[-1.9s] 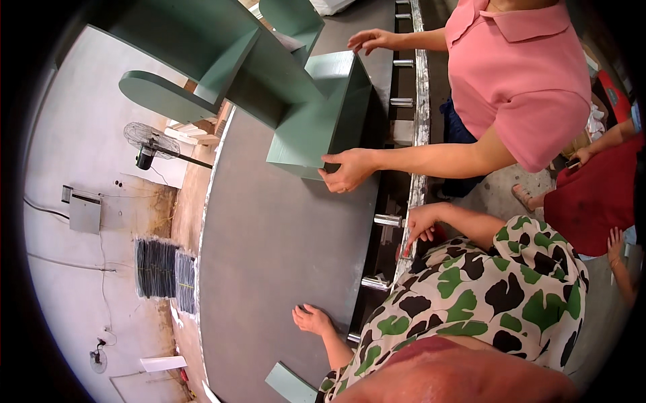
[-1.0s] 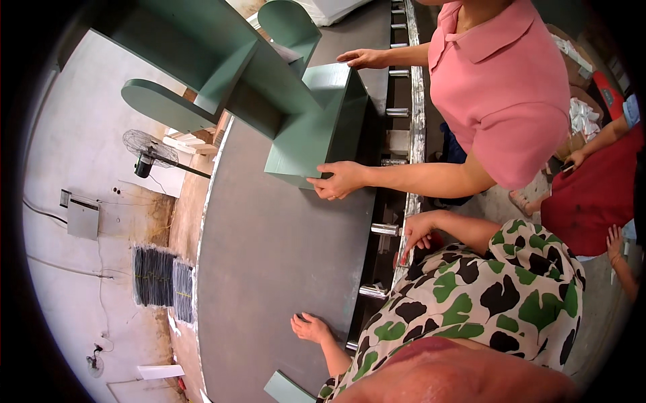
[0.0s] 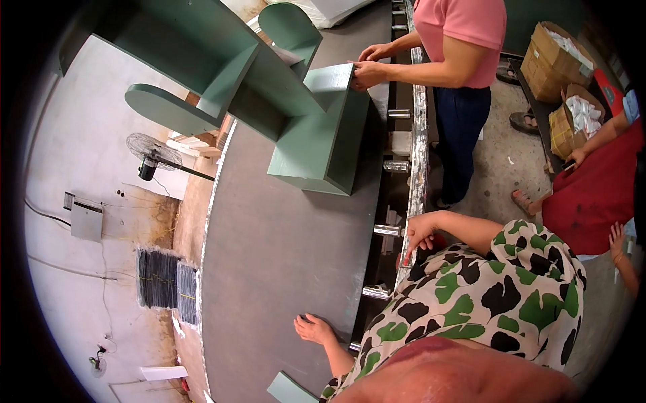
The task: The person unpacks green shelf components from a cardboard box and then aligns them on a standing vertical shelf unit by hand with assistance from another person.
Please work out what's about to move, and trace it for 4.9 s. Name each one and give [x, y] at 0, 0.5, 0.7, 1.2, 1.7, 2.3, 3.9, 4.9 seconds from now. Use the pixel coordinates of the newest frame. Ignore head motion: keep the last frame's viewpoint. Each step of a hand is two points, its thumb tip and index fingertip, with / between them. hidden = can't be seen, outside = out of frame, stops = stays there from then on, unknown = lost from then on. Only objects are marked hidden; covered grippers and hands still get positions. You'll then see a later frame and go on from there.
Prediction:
right hand: [411, 251]/[421, 246] [410, 251]/[420, 246] [409, 251]/[419, 247] [410, 251]/[419, 247] [409, 251]/[417, 247] [408, 252]/[416, 248] [461, 238]/[466, 237] [490, 279]/[493, 277]

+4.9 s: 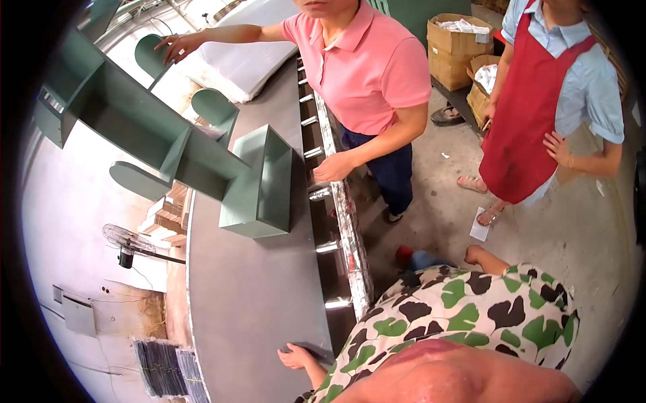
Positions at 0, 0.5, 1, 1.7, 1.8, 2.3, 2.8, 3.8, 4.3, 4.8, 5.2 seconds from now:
left hand: [287, 345]/[278, 350] [283, 300]/[274, 300] [288, 294]/[280, 296] stops
right hand: [466, 261]/[469, 259] [459, 246]/[460, 243] [459, 246]/[460, 245] [457, 263]/[459, 260] [460, 261]/[462, 257] [451, 259]/[452, 256] [457, 262]/[460, 256] stops

